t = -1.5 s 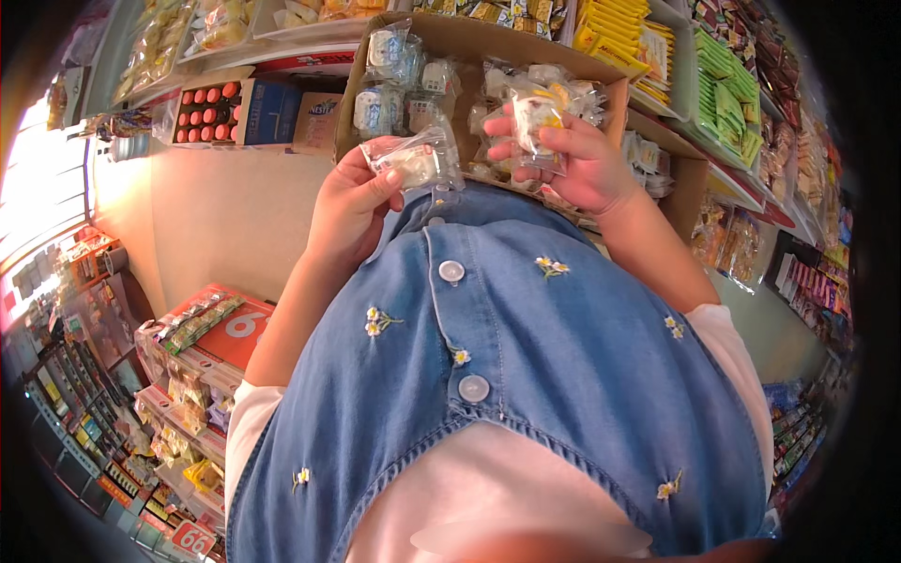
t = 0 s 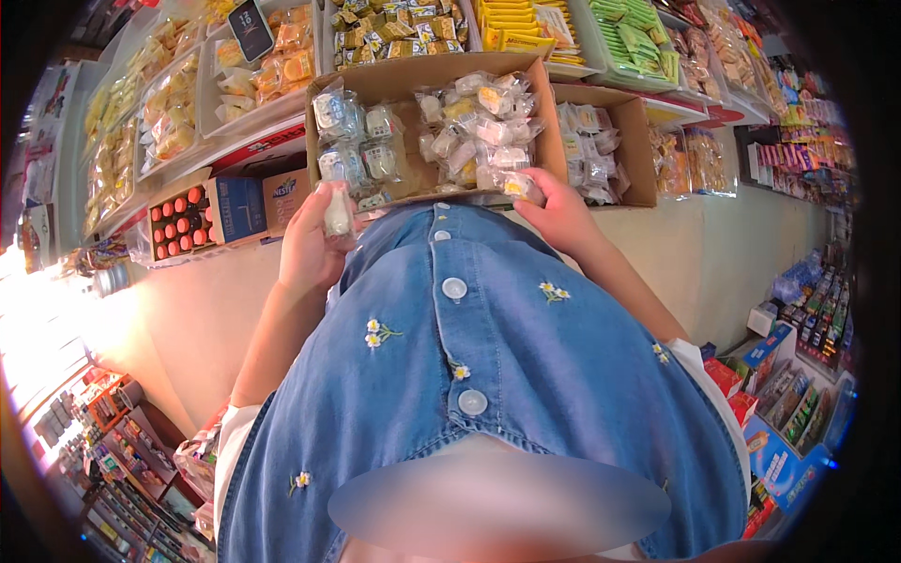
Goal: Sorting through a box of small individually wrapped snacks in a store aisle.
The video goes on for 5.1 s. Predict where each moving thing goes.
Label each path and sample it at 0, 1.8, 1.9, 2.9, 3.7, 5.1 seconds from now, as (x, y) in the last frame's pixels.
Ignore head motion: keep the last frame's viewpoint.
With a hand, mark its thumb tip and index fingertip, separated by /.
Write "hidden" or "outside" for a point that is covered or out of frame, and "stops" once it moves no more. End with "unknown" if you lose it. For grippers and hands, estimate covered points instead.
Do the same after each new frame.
pale snack in clear wrapper: (338, 213) (296, 325) (296, 323) (295, 308) (298, 309) hidden
left hand: (319, 187)/(342, 185) (273, 316)/(290, 303) (272, 314)/(289, 301) (272, 301)/(289, 288) (273, 301)/(291, 287) (309, 304)/(312, 287)
right hand: (516, 206)/(521, 176) (393, 122)/(381, 95) (395, 123)/(387, 97) (387, 127)/(393, 108) (391, 120)/(393, 103) (387, 162)/(391, 161)

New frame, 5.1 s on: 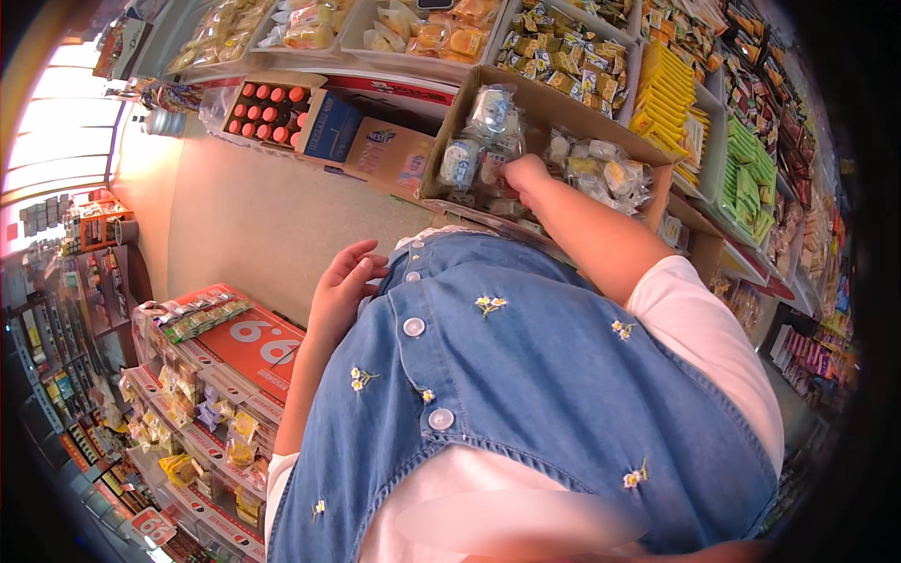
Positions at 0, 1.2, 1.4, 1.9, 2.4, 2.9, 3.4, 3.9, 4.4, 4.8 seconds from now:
left hand: (366, 259)/(374, 244) (425, 217)/(429, 199) (453, 204)/(460, 174) (468, 153)/(473, 105) (447, 133)/(445, 106) (444, 134)/(452, 107) (445, 130)/(449, 109) (449, 130)/(446, 116) (452, 130)/(446, 123) (449, 130)/(441, 125)
right hand: (491, 169)/(496, 171) (586, 211)/(590, 198) (629, 241)/(656, 229) (612, 253)/(637, 241) (618, 238)/(615, 247) (620, 244)/(622, 248) (618, 246)/(621, 251) (619, 242)/(621, 252) (618, 245)/(620, 253) (615, 238)/(622, 249)

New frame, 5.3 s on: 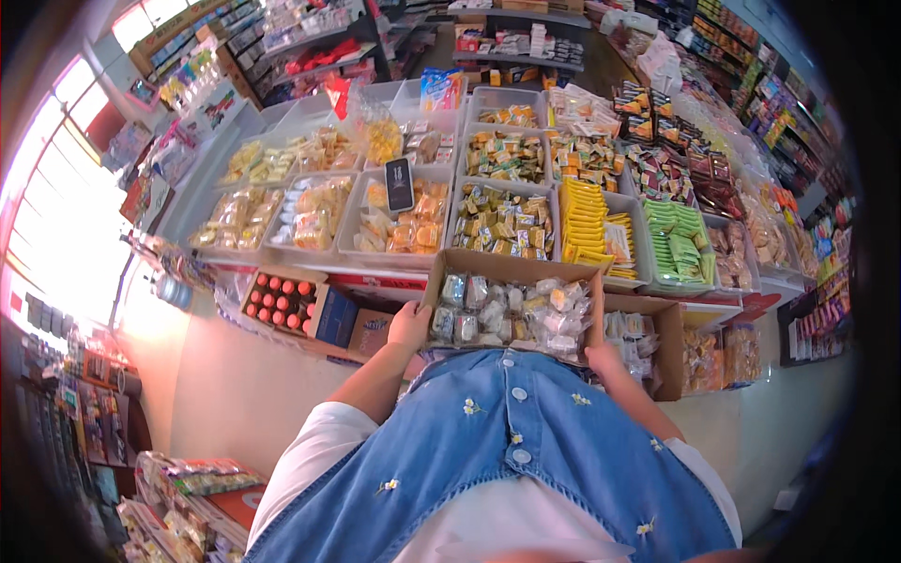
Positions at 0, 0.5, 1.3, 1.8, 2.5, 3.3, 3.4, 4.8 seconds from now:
open cardboard box of wrapped snacks: (512, 308) (512, 315) (538, 306) (520, 317) (529, 324) (511, 327) stops
left hand: (427, 311)/(420, 309) (414, 446)/(410, 445) (381, 469)/(381, 468) (342, 486)/(345, 490) (291, 418)/(294, 422) (287, 338)/(293, 344) (282, 318)/(288, 325) (115, 387)/(130, 393)
right hand: (584, 350)/(592, 354) (588, 337)/(595, 341) (611, 326)/(615, 327) (561, 284)/(575, 266) (493, 296)/(504, 291) (429, 360)/(445, 356) stops

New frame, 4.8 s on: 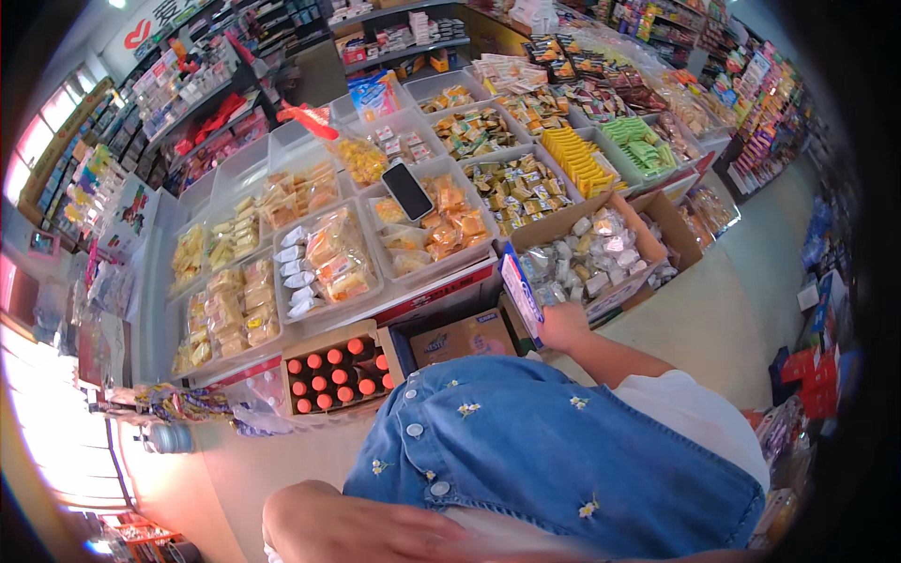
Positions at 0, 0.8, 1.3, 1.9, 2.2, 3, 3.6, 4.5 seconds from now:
yellow snack in clear wrapper: hidden hidden hidden hidden hidden (571, 285) (594, 274) hidden
left hand: outside outside (388, 434)/(397, 405) (416, 411)/(406, 375) (439, 422)/(427, 390) (481, 477)/(471, 456) (564, 331)/(553, 318) (561, 326)/(552, 312)
right hand: (541, 327)/(552, 323) (540, 327)/(546, 325) (533, 327)/(544, 325) (605, 242)/(614, 214) (603, 244)/(601, 222) (589, 289)/(580, 281) (610, 266)/(608, 265) (551, 284)/(527, 262)

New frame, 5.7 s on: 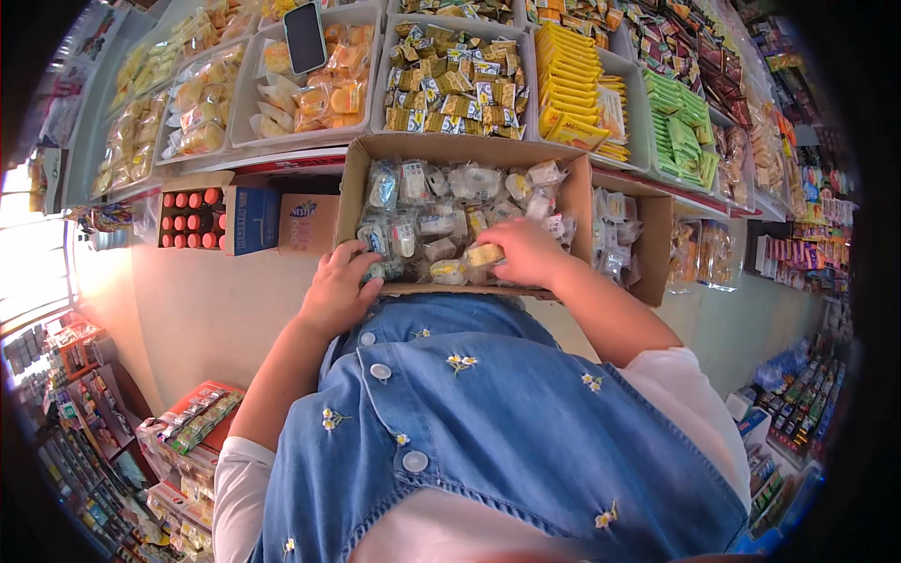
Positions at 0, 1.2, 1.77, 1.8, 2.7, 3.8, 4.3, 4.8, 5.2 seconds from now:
open cardboard box of wrapped snacks: (465, 215) (486, 201) (488, 200) (482, 201) (398, 218) (582, 245) (591, 243) (476, 221) (459, 217)
yellow snack in clear wrapper: (483, 255) (385, 248) (363, 219) (354, 216) (267, 260) (429, 235) hidden hidden hidden
left hand: (376, 285)/(376, 258) (384, 231)/(408, 224) (369, 203)/(382, 200) (362, 201)/(370, 197) (276, 249)/(274, 251) (437, 215)/(439, 221) (500, 249)/(491, 208) (360, 258)/(363, 226) (347, 258)/(340, 228)
right hand: (497, 267)/(483, 243) (524, 232)/(530, 208) (582, 229)/(592, 216) (580, 230)/(589, 219) (506, 281)/(510, 255) (668, 308)/(667, 300) (661, 299)/(664, 293) (591, 262)/(599, 264) (566, 209)/(577, 186)

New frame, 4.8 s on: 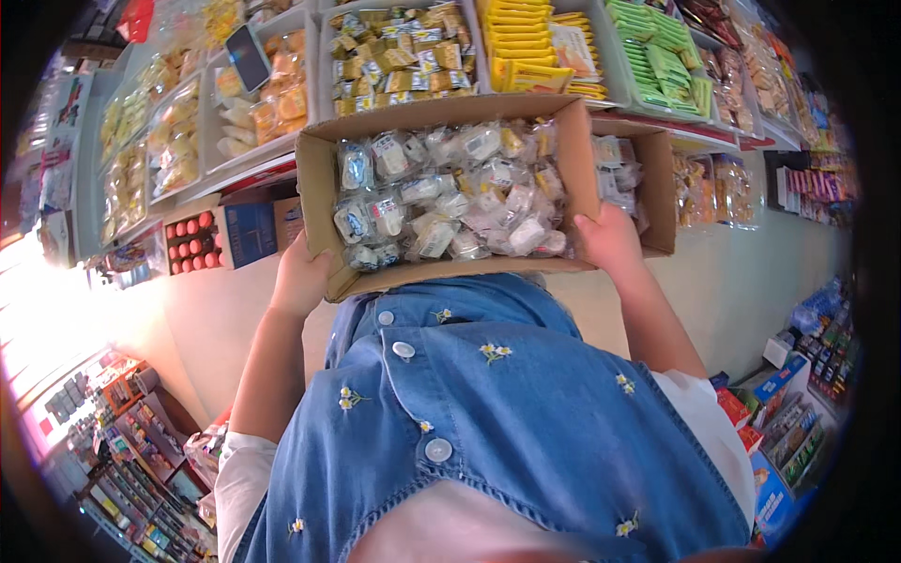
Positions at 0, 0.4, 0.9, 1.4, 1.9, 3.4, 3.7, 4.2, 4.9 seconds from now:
open cardboard box of wrapped snacks: (448, 193) (426, 193) (431, 194) (439, 200) (439, 199) (443, 194) (443, 195) (441, 184) (441, 184)
wrapped snack with white label: hidden hidden hidden hidden (554, 222) (530, 164) (530, 164) (530, 164) hidden
left hand: (329, 252)/(329, 221) (323, 254)/(314, 226) (323, 252)/(314, 226) (324, 254)/(316, 229) (326, 254)/(317, 228) (328, 251)/(318, 227) (328, 252)/(319, 228) (345, 247)/(338, 209) (453, 214)/(448, 173)
right hand: (577, 217)/(588, 218) (531, 164)/(539, 136) (371, 186)/(372, 165) (406, 197)/(405, 187) (525, 203)/(525, 195) (387, 183)/(364, 175) (393, 191)/(373, 180) (415, 205)/(399, 195) (455, 186)/(460, 154)

